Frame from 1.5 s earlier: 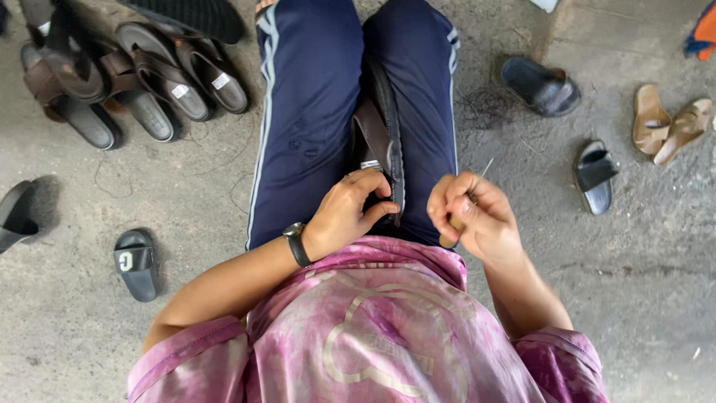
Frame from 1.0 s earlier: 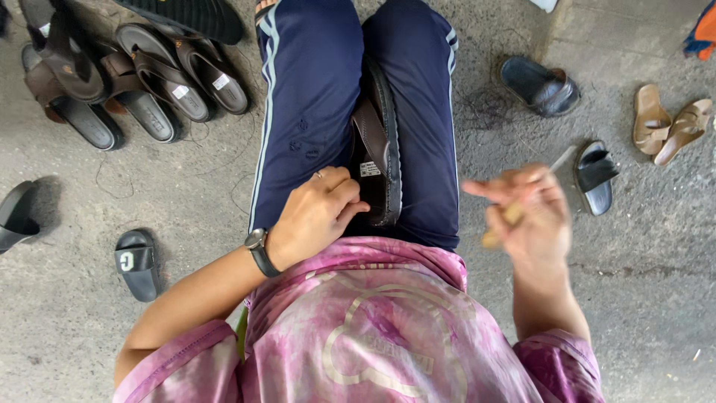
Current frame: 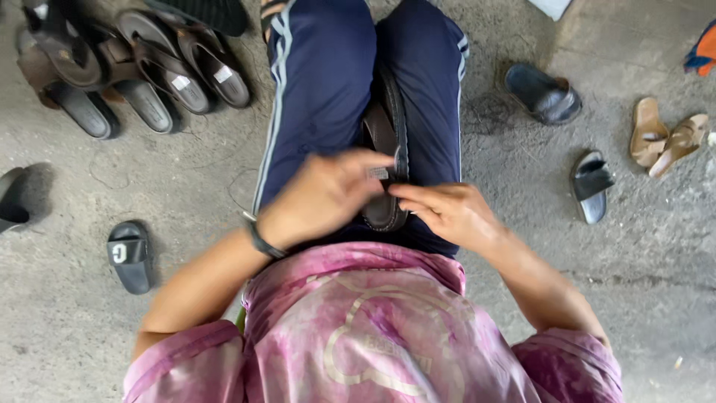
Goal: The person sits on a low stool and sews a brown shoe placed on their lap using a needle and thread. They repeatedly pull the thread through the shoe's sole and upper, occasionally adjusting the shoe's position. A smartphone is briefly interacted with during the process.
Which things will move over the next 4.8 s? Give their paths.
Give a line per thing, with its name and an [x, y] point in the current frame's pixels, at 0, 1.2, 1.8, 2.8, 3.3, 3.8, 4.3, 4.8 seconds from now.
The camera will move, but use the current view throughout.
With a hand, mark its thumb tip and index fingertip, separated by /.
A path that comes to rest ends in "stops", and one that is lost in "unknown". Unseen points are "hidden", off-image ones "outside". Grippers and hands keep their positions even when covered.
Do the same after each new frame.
brown leather thong sandal: [386, 151] [385, 134] [386, 141] [386, 138] [386, 136] [388, 146] stops
wooden-handled sewing awl: [425, 210] [415, 221] [425, 230] [413, 223] [410, 230] [599, 192] [426, 218] [426, 221]
strand of black sewing thread: [235, 188] [271, 195] [280, 198] [279, 201] [374, 223] [313, 183] [340, 188] [293, 179]
left hand: [383, 192]/[389, 186] [391, 231]/[380, 231] [403, 234]/[405, 201] [396, 244]/[398, 188] [379, 244]/[382, 194] [239, 131]/[250, 128] [380, 184]/[386, 199] [215, 129]/[215, 119]
right hand: [407, 206]/[396, 191] [404, 228]/[401, 218] [426, 235]/[407, 220] [396, 229]/[390, 223] [389, 235]/[386, 230] [573, 168]/[581, 176] [413, 206]/[392, 203] [422, 224]/[407, 216]

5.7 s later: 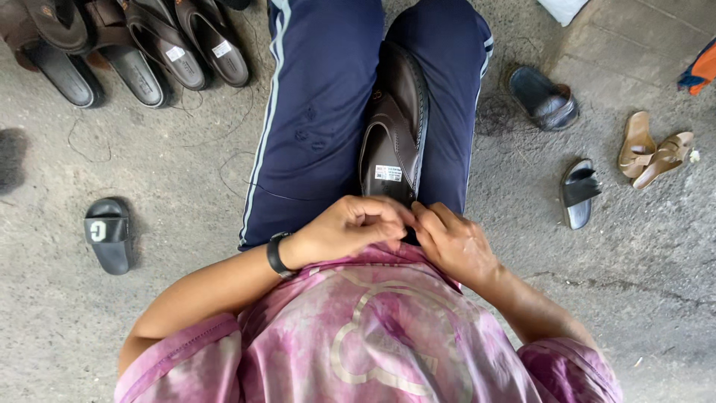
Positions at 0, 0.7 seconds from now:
wooden-handled sewing awl: [423, 224] [435, 245]
strand of black sewing thread: [280, 197] [276, 215]
left hand: [404, 236]/[397, 237] [375, 229]/[379, 205]
right hand: [418, 228]/[414, 217] [439, 244]/[419, 228]

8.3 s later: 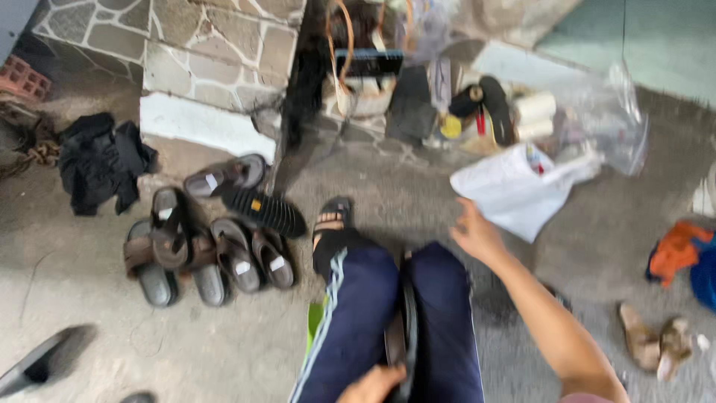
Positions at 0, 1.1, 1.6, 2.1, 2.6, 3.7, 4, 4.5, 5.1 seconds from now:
brown leather thong sandal: [401, 341] [394, 346] [401, 353] [403, 352] [400, 364] [404, 355] stops
strand of black sewing thread: hidden [287, 379] [289, 392] outside outside [267, 397] [269, 395] [276, 398] [273, 402]
left hand: outside/[407, 376] outside/[373, 374] outside/[397, 383] outside/[396, 383] outside outside outside outside/[408, 377] outside/[391, 375]
right hand: [453, 235]/[459, 204] outside outside outside outside outside outside outside/[432, 402] outside/[451, 402]

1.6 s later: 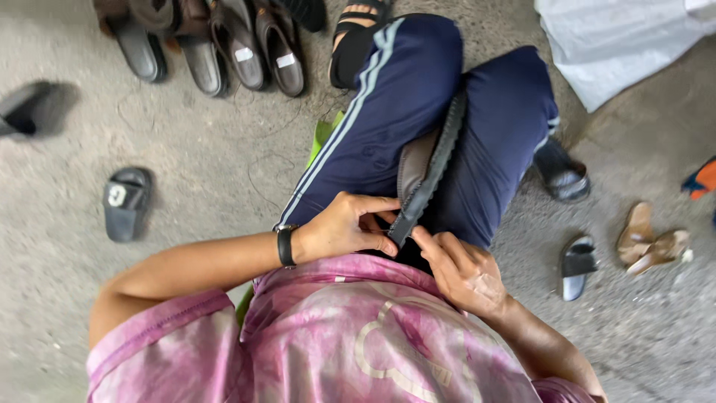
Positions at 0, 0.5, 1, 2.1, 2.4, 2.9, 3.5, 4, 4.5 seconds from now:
brown leather thong sandal: [427, 174] [421, 175] [421, 182] [434, 179] [439, 176] [445, 185] [444, 190] [446, 188] [466, 182]
wooden-handled sewing awl: hidden hidden [420, 245] hidden hidden [439, 250] [466, 258] [460, 284] [461, 260]
strand of black sewing thread: [288, 184] [289, 197] [240, 190] [262, 178] [265, 178] [273, 182] [269, 188] [269, 184] [276, 180]
left hand: [398, 261]/[407, 208] [395, 260]/[407, 207] [377, 261]/[386, 265] [399, 261]/[410, 232] [408, 261]/[420, 234] [404, 264]/[427, 200] [414, 270]/[404, 198] [416, 270]/[410, 206] [430, 273]/[439, 214]
right hand: [430, 260]/[414, 236] [403, 250]/[407, 230] [410, 253]/[418, 239] [430, 268]/[415, 244] [442, 278]/[423, 246] [451, 252]/[439, 234] [459, 250]/[457, 240] [458, 285]/[449, 280] [468, 270]/[450, 248]

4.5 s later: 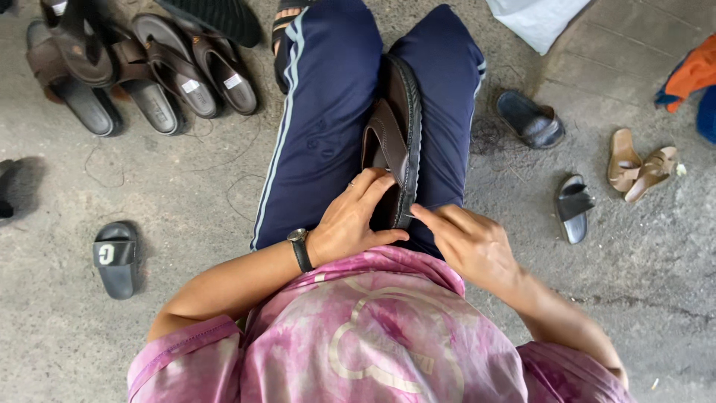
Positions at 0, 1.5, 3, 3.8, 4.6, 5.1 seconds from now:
brown leather thong sandal: [394, 143] [379, 131] stops
black slide sandal with glossy strap: [530, 119] [530, 119] [544, 120] [698, 156] stops
tangle of black thread: [487, 135] [493, 132] [506, 132] [506, 132] [590, 146] [586, 139]
left hand: [407, 245]/[399, 185] [340, 107]/[324, 142] [459, 132]/[462, 139] [463, 135]/[461, 138] unknown
right hand: [440, 232]/[416, 215] [490, 144]/[492, 137] [535, 140]/[540, 124] [584, 156]/[587, 137] [627, 107]/[625, 104] [597, 124]/[594, 116]

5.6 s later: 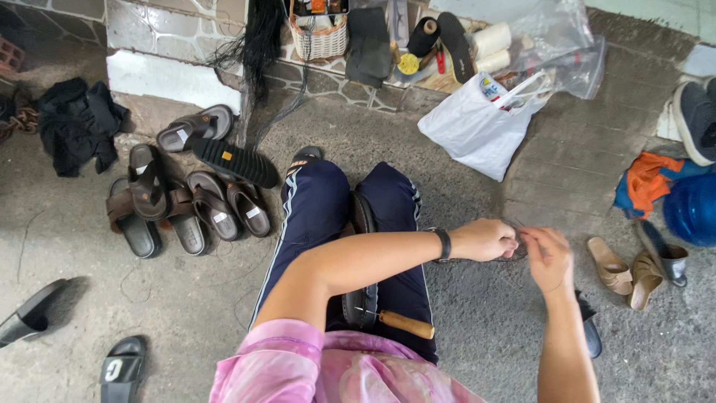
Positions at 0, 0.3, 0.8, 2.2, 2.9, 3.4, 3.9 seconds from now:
tangle of black thread: [509, 249] [497, 239] [469, 231] stops
left hand: [516, 248]/[517, 258] [558, 295]/[574, 306] outside [348, 331]/[351, 334] [233, 300]/[238, 297] [357, 336]/[355, 313] [334, 316]/[342, 308]
right hand: [527, 238]/[522, 236] [516, 256]/[517, 247] [504, 211]/[502, 203] [342, 345]/[351, 350] [383, 326]/[383, 318] [385, 335]/[380, 319] unknown

